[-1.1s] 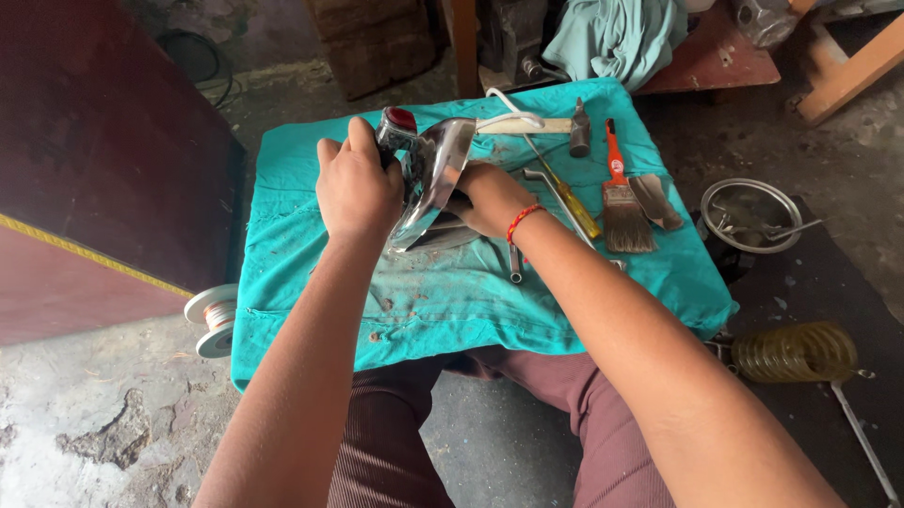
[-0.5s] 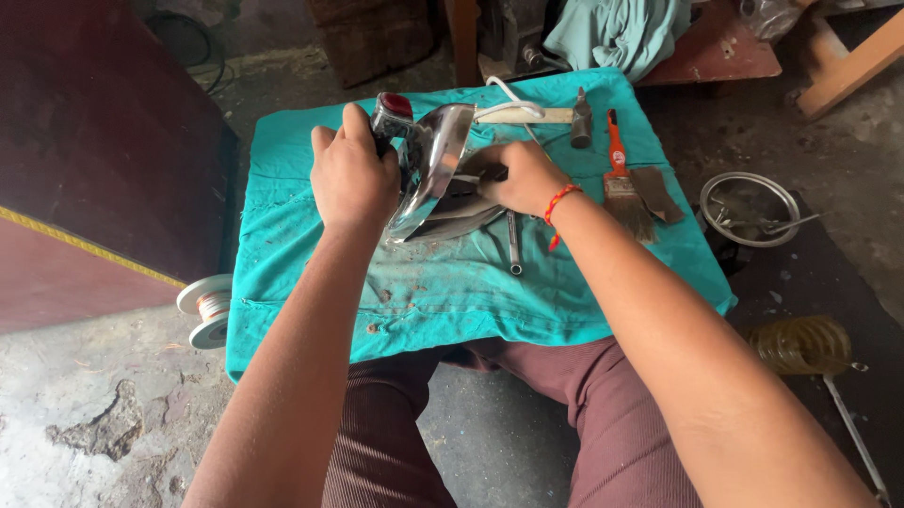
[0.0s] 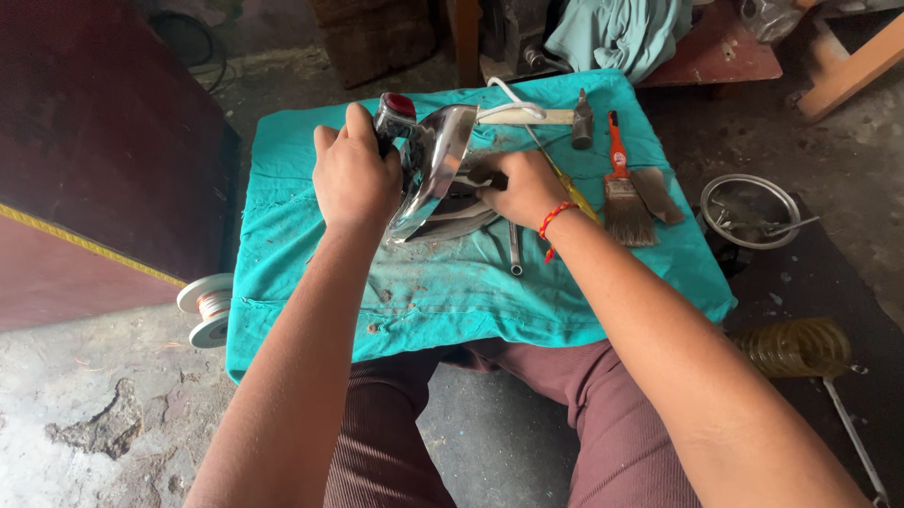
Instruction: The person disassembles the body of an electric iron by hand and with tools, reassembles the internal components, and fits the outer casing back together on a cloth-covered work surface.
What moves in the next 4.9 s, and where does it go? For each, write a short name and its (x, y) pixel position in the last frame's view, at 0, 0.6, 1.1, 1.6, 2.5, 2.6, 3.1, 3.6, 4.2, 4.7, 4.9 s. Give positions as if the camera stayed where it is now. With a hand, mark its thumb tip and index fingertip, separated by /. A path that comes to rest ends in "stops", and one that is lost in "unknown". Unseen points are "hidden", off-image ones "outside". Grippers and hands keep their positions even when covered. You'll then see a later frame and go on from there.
chrome iron body with black handle and white cord: (424, 162) (430, 162) (419, 165) (444, 178) (458, 186) (458, 185) (441, 193) (438, 194) (440, 192) (443, 185) (445, 186)
left hand: (387, 154)/(369, 136) (393, 153)/(375, 135) (387, 155)/(364, 140) (413, 164)/(398, 139) (438, 172)/(434, 135) (433, 170)/(435, 140) (421, 255)/(368, 149) (417, 250)/(374, 159) (410, 210)/(379, 161) (414, 203)/(381, 159) (417, 200)/(386, 158)
right hand: (484, 191)/(475, 173) (532, 191)/(521, 178) (519, 200)/(511, 180) (519, 195)/(514, 176) (518, 195)/(518, 155) (515, 196)/(517, 154) (514, 192)/(512, 166) (519, 184)/(514, 168) stops

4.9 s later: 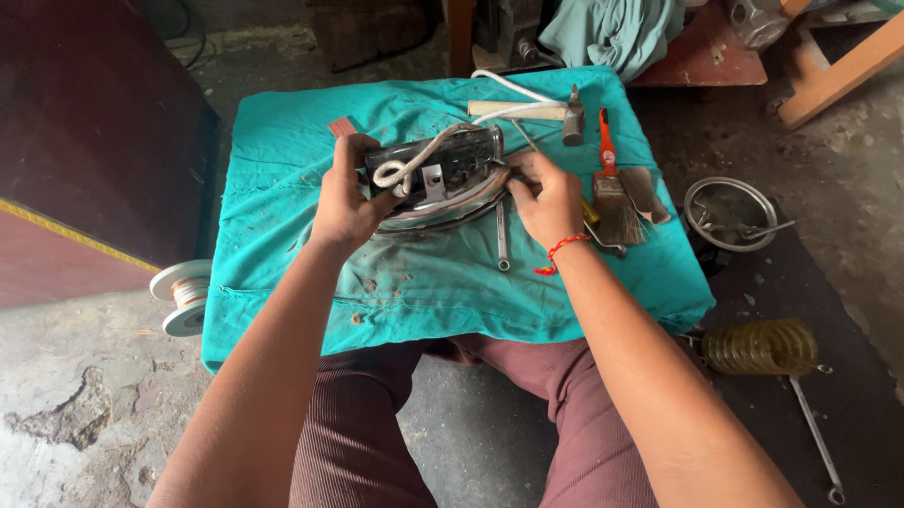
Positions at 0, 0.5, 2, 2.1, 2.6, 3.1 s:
yellow-handled screwdriver: (533, 144) (533, 144) (533, 144) (533, 144) (533, 144) (570, 160)
left hand: (404, 192)/(373, 148) (402, 194)/(373, 146) (413, 205)/(375, 153) (412, 204)/(373, 159) (416, 204)/(388, 171) (415, 205)/(386, 178)
right hand: (511, 181)/(511, 163) (514, 182)/(511, 168) (516, 178)/(514, 165) (519, 178)/(517, 165) (526, 174)/(520, 163) (588, 185)/(577, 161)

